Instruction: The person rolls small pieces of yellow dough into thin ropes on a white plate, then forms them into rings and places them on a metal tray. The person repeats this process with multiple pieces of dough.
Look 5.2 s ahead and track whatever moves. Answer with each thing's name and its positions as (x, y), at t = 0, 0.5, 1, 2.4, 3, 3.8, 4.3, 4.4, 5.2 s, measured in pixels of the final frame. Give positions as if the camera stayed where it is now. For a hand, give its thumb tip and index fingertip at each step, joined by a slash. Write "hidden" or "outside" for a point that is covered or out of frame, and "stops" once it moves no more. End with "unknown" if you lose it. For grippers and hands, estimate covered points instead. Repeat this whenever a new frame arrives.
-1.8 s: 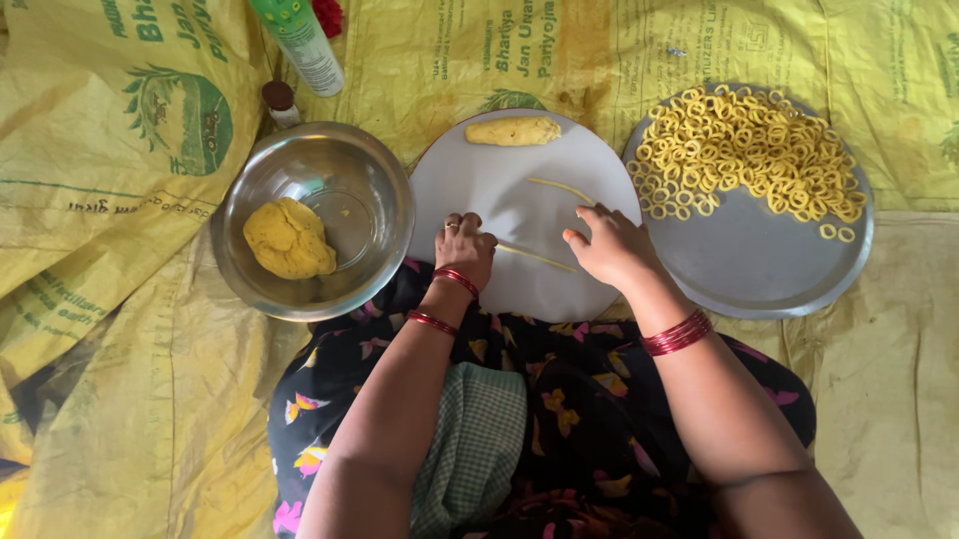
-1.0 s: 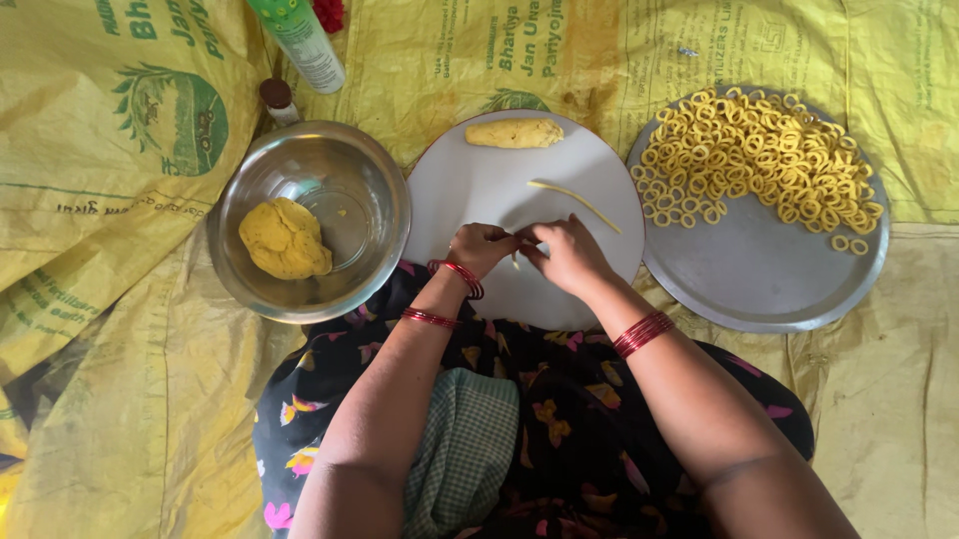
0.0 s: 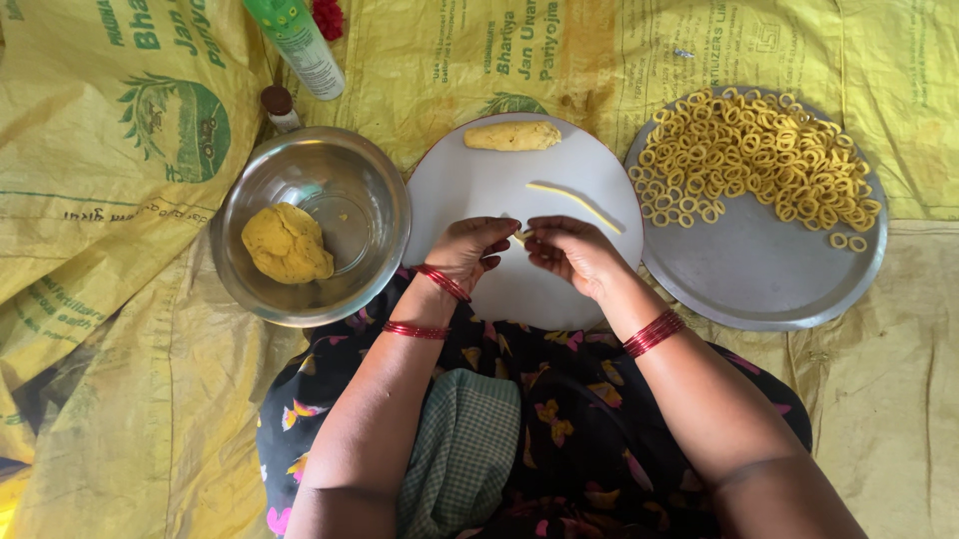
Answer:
yellow dough piece (ring): hidden (522, 239) (516, 232) (714, 148) (738, 192) stops
yellow dough piece (thin rope/ring): (521, 235) (511, 223) (524, 237) (524, 237) (524, 237) (525, 241) (522, 278) (517, 272) (531, 227)
left hand: (510, 223)/(514, 227) (514, 231)/(515, 237) (507, 226)/(510, 229) (484, 288)/(465, 240) (469, 296)/(458, 231) (467, 267)/(463, 249) (495, 260)/(520, 255) (504, 264)/(518, 281) (508, 239)/(512, 241)
right hand: (542, 231)/(532, 225) (531, 231)/(526, 196) (541, 239)/(548, 180) (713, 156)/(734, 119) (750, 192)/(761, 188) (543, 267)/(547, 253) (530, 270)/(530, 267) (536, 261)/(533, 258) (551, 235)/(551, 226)

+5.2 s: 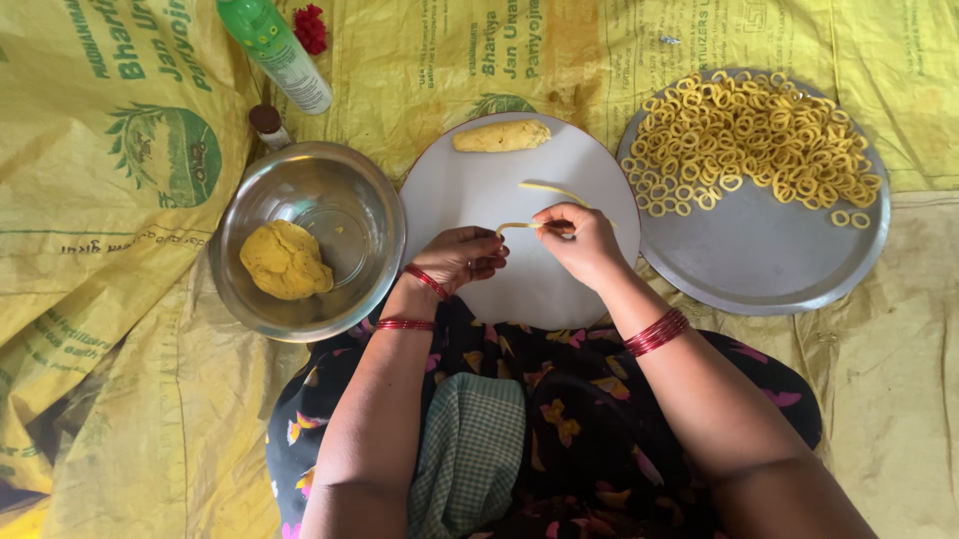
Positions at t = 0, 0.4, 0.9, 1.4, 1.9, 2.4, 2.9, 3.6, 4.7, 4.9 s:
yellow dough piece (thin rope/ring): (517, 226) (496, 234) (505, 235) (510, 235) (512, 238) (512, 238) (515, 245) (513, 238) (510, 248) (515, 240)
tiny yellow dough scrap: hidden hidden hidden hidden (544, 241) (544, 264) stops
right hand: (539, 232)/(538, 224) (508, 256)/(506, 247) (510, 243)/(510, 229) (516, 237)/(514, 228) (550, 235)/(543, 232) (527, 237)/(511, 216) (521, 237)/(516, 225) (523, 239)/(521, 204) (520, 252)/(507, 221) (523, 245)/(510, 214)

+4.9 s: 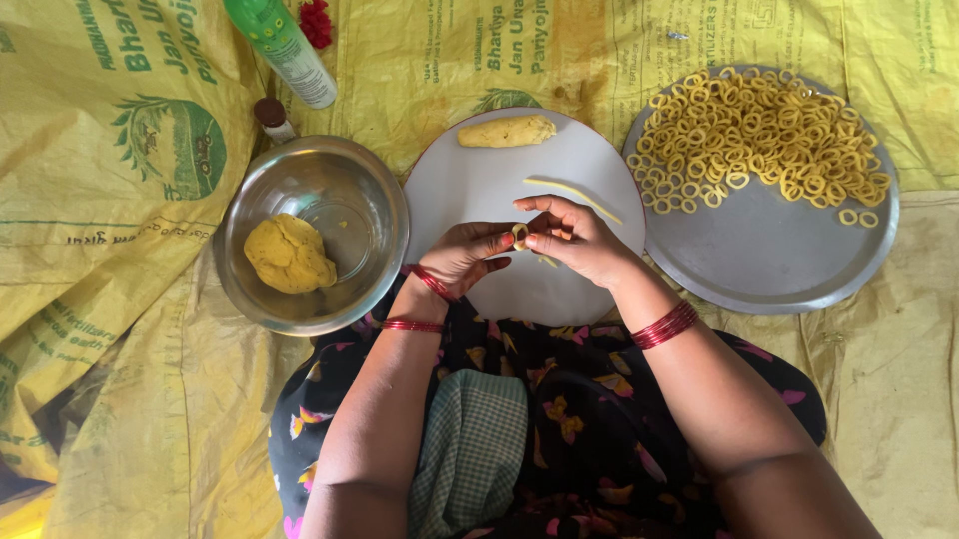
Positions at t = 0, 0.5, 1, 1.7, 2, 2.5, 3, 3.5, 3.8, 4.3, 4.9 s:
yellow dough piece (thin rope/ring): (520, 237) (519, 239) (517, 240) (521, 235) (525, 234) (528, 230) (770, 164) (768, 176) (761, 177) (758, 178) hidden
right hand: (527, 242)/(515, 211) (528, 243)/(516, 207) (529, 240)/(517, 207) (528, 229)/(518, 202) (534, 225)/(524, 200) (542, 219)/(531, 196) (809, 150)/(795, 150) (782, 168)/(782, 168) (792, 159)/(756, 168) (792, 161)/(754, 172) (596, 226)/(596, 222)

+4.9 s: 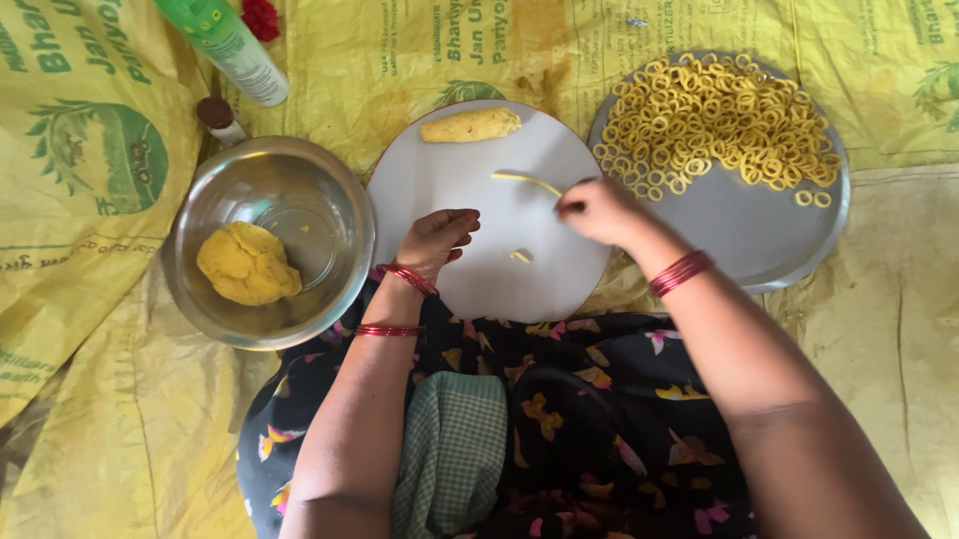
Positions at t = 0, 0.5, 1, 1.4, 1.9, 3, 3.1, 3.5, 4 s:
yellow dough piece (long rope/ring): (544, 184) (544, 184) (542, 185) (545, 186) (540, 215) (502, 243) (502, 241) (488, 263) (480, 228)
yellow dough piece (short rope/ring): hidden hidden hidden hidden hidden hidden hidden (529, 251) (542, 214)
left hand: (471, 216)/(477, 220) (460, 214)/(468, 213) (487, 272)/(515, 231) (492, 268)/(503, 247) (440, 238)/(434, 229) (501, 245)/(503, 253) (503, 244)/(503, 252) (496, 235)/(501, 243) (459, 201)/(469, 200)
right hand: (564, 218)/(563, 213) (524, 221)/(520, 214) (562, 201)/(565, 193) (559, 189)/(561, 184) (553, 226)/(559, 219) (509, 253)/(507, 240) (510, 247)/(508, 236) (521, 237)/(519, 229) (504, 240)/(497, 232)

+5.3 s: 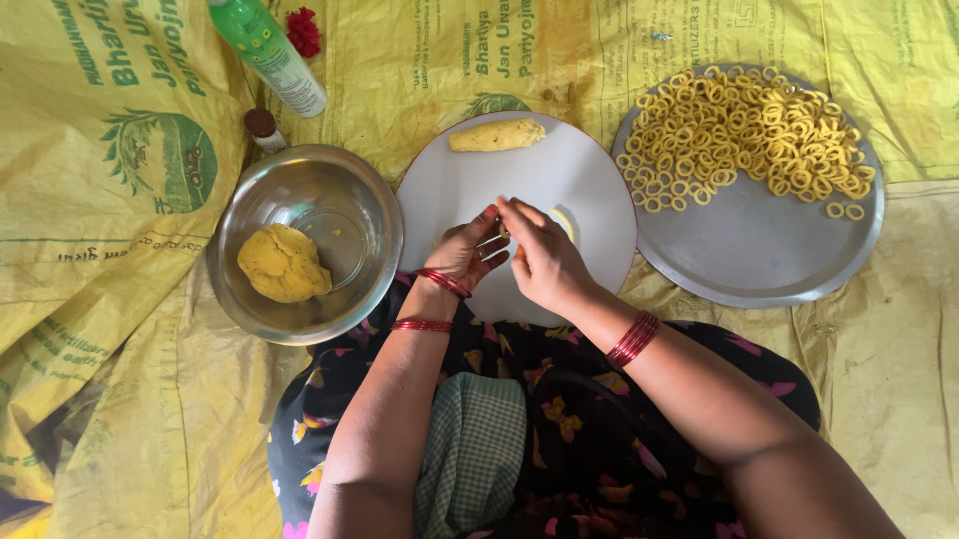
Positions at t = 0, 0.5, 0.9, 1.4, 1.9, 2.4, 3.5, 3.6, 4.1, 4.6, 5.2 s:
yellow dough piece (long rope/ring): (502, 228) (514, 226) (516, 226) (519, 225) (516, 225) (522, 220) (699, 199) stops
yellow dough piece (short rope/ring): (566, 222) (566, 222) (566, 222) (566, 222) (566, 222) (566, 222) (566, 222) (566, 222) (566, 222) (548, 219) (535, 238)
left hand: (489, 208)/(503, 214) (499, 220)/(510, 223) (496, 215)/(509, 224) (498, 218)/(510, 224) (506, 218)/(509, 218) (490, 206)/(509, 221) (485, 217)/(494, 219) (479, 215)/(487, 217) (454, 215)/(452, 214) (489, 222)/(491, 229) (523, 257)/(532, 262)
right hand: (524, 249)/(502, 201) (537, 227)/(536, 191) (526, 226)/(528, 193) (532, 221)/(534, 192) (531, 220)/(533, 195) (538, 213)/(535, 194) (726, 176)/(721, 185) (728, 172)/(720, 182) (615, 186)/(617, 184) (545, 226)/(548, 219) (549, 218)/(541, 207)

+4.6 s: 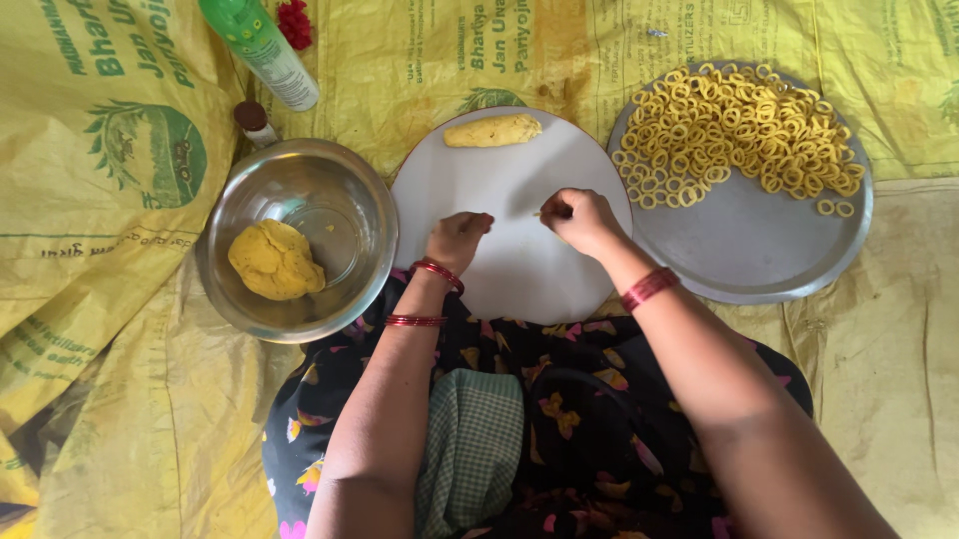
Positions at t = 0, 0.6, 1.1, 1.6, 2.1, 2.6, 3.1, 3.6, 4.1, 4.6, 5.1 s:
yellow dough piece (short rope/ring): (545, 214) (534, 232) (528, 217) (525, 219) (504, 222) (514, 225) stops
left hand: (486, 216)/(488, 224) (521, 252)/(530, 257) (512, 247)/(518, 240) (511, 243)/(514, 245) (496, 221)/(501, 215) (503, 225)/(513, 226) (489, 206)/(516, 220) (487, 205)/(513, 221) (498, 220)/(506, 226) (495, 219)/(507, 228) (506, 221)/(509, 229)
right hand: (543, 221)/(545, 214) (547, 212)/(539, 202) (550, 209)/(547, 199) (543, 211)/(543, 203) (515, 242)/(522, 232) (510, 240)/(525, 222) (516, 236)/(530, 203) (518, 241)/(532, 201) (524, 221)/(522, 207) (524, 237)/(517, 208) (528, 228)/(522, 205)

